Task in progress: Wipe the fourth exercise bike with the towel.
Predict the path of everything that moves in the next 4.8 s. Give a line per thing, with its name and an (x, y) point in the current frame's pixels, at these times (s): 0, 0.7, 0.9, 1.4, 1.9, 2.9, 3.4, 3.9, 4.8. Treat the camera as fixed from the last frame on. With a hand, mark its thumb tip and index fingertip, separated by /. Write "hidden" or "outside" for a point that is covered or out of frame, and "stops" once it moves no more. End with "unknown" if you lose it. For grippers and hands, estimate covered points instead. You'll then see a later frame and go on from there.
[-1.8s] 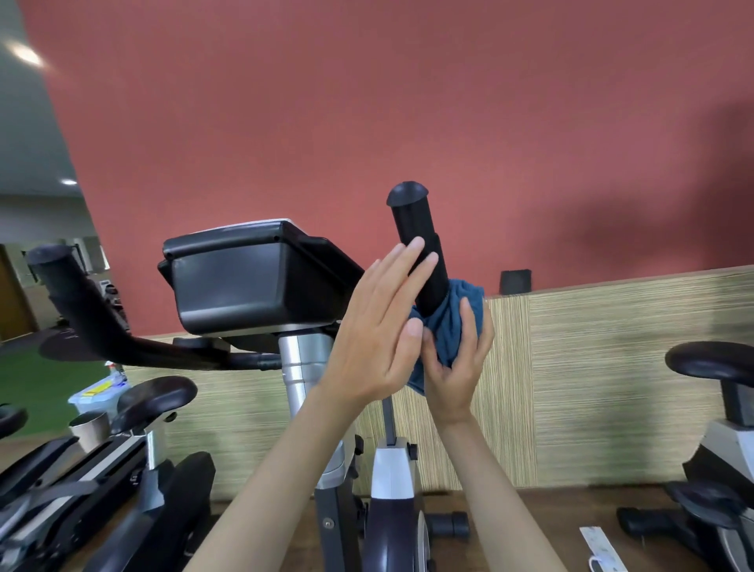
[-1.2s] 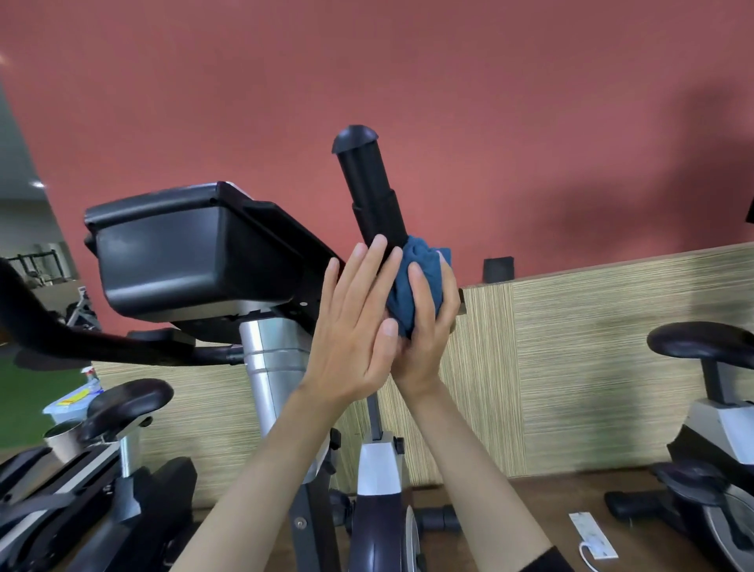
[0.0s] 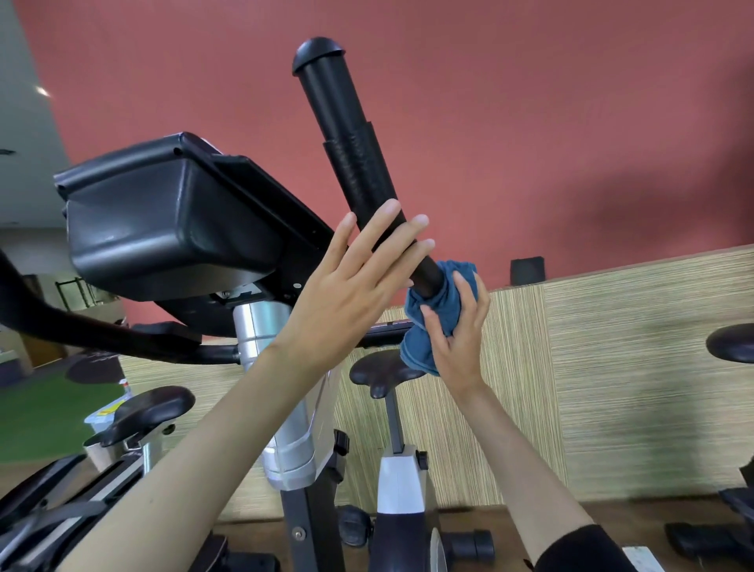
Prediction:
blue towel: (438, 313) (463, 321) (477, 338) (508, 270) (499, 304) (494, 301) (498, 298) (496, 303) (485, 322)
left hand: (391, 263)/(418, 222) (389, 277)/(422, 221) (381, 285)/(422, 216) (445, 304)/(461, 248) (454, 308)/(438, 267) (465, 296)/(435, 273) (464, 293)/(436, 282) (470, 295)/(438, 287) (479, 291)/(460, 265)
right hand: (427, 304)/(452, 271) (456, 324)/(467, 283) (475, 324)/(482, 283) (497, 272)/(489, 242) (455, 288)/(429, 282) (467, 271)/(454, 276) (458, 269)/(449, 270) (461, 273)/(452, 277) (469, 307)/(449, 301)

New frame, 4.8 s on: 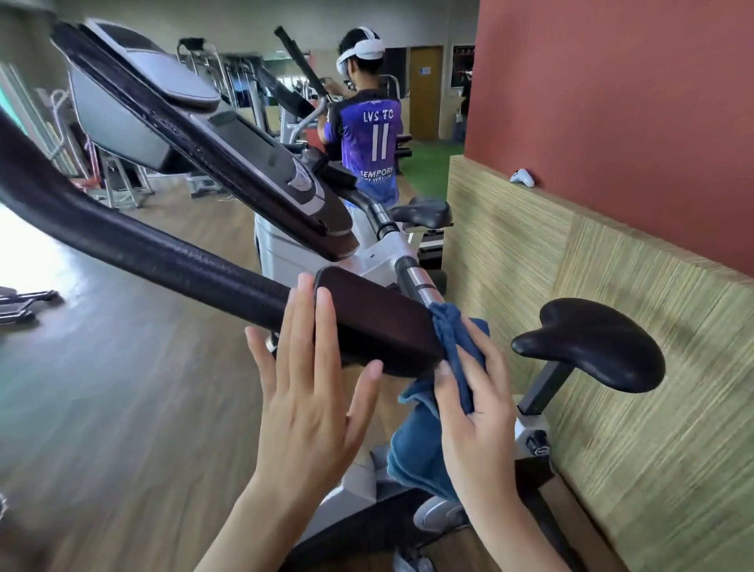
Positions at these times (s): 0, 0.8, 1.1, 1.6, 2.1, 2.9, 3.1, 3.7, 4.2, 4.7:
blue towel: (434, 401) (459, 352) (476, 350) (462, 358) (460, 350) (434, 306) (424, 286) (436, 311) (451, 336) (448, 359)
left hand: (366, 350)/(316, 287) (381, 362)/(330, 323) (445, 403)/(415, 371) (422, 422)/(423, 368) (435, 417)/(423, 369) (441, 374)/(420, 331) (443, 373)/(423, 330) (438, 369)/(430, 328) (436, 403)/(449, 347) (351, 403)/(343, 355)
right hand: (439, 362)/(435, 326) (456, 344)/(439, 323) (474, 314)/(452, 295) (457, 350)/(431, 329) (455, 350)/(442, 335) (428, 283)/(412, 288) (416, 259)/(400, 264) (430, 286)/(413, 289) (443, 321)/(429, 314) (439, 359)/(445, 328)

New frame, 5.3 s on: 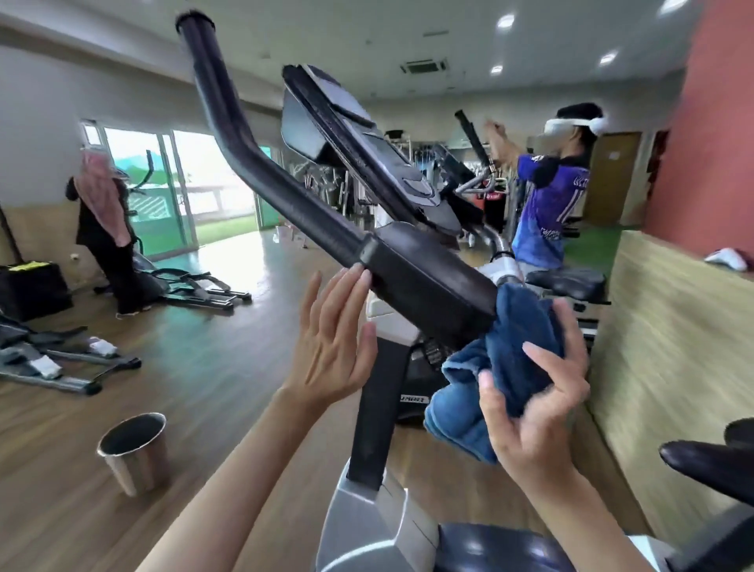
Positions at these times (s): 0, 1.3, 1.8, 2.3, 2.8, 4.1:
blue towel: (501, 366) (384, 298) (418, 313) (477, 357) (485, 362) (521, 288)
left hand: (363, 311)/(357, 262) (318, 309)/(339, 245) (334, 310)/(348, 252) (430, 339)/(421, 294) (482, 340)/(473, 290) (487, 329)/(480, 288)
right hand: (487, 362)/(517, 340) (372, 299)/(327, 289) (412, 303)/(366, 300) (481, 344)/(471, 356) (484, 343)/(447, 349) (506, 298)/(500, 274)

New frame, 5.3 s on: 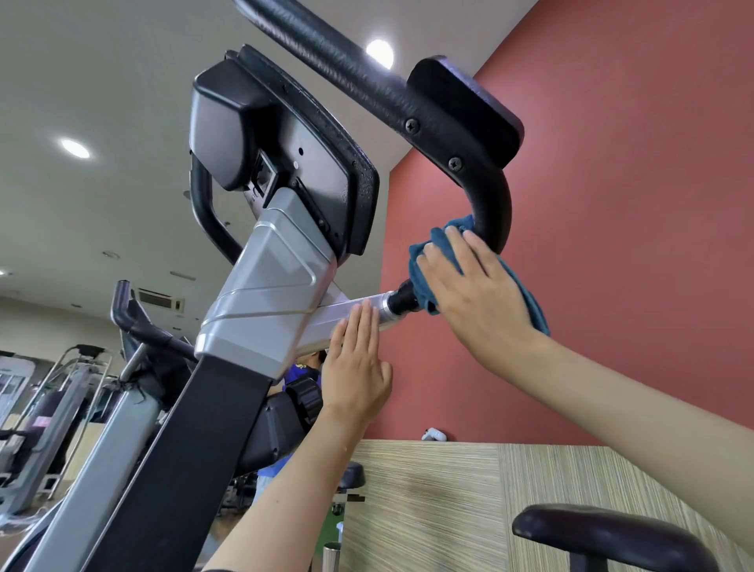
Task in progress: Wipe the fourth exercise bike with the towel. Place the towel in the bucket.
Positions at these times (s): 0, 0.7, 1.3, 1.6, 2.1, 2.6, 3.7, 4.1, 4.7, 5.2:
blue towel: (462, 262) (464, 271) (465, 310) (450, 376) (286, 452) outside hidden hidden hidden hidden
left hand: (373, 362)/(362, 320) (373, 359)/(363, 317) (382, 354)/(374, 300) (368, 362)/(361, 309) (216, 398)/(221, 325) outside unknown
right hand: (454, 268)/(437, 242) (458, 283)/(440, 240) (483, 333)/(467, 289) (441, 396)/(449, 334) (298, 411)/(315, 352) outside unknown

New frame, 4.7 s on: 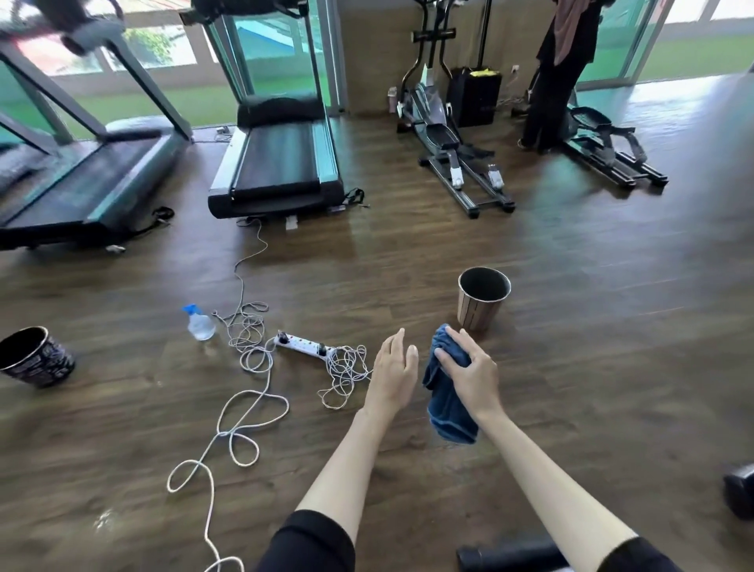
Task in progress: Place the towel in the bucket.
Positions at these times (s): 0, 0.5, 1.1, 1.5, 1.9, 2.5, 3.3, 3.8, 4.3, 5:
blue towel: (445, 389) (421, 314) (423, 217) (432, 170) (433, 144) (472, 114) (537, 108) (528, 125) (507, 135) (493, 165)
left hand: (411, 347)/(401, 329) (390, 291)/(384, 280) (399, 204)/(399, 201) (411, 158)/(410, 159) (419, 128)/(419, 129) (465, 101)/(468, 104) (553, 97)/(562, 102) (550, 120)/(560, 128) (527, 132)/(519, 134) (503, 166)/(503, 173)
right hand: (434, 353)/(442, 328) (411, 285)/(418, 266) (418, 196)/(424, 185) (428, 153)/(434, 145) (431, 129)/(437, 124) (475, 100)/(483, 96) (551, 97)/(563, 95) (543, 116)/(554, 116) (519, 128)/(524, 130) (500, 156)/(496, 169)

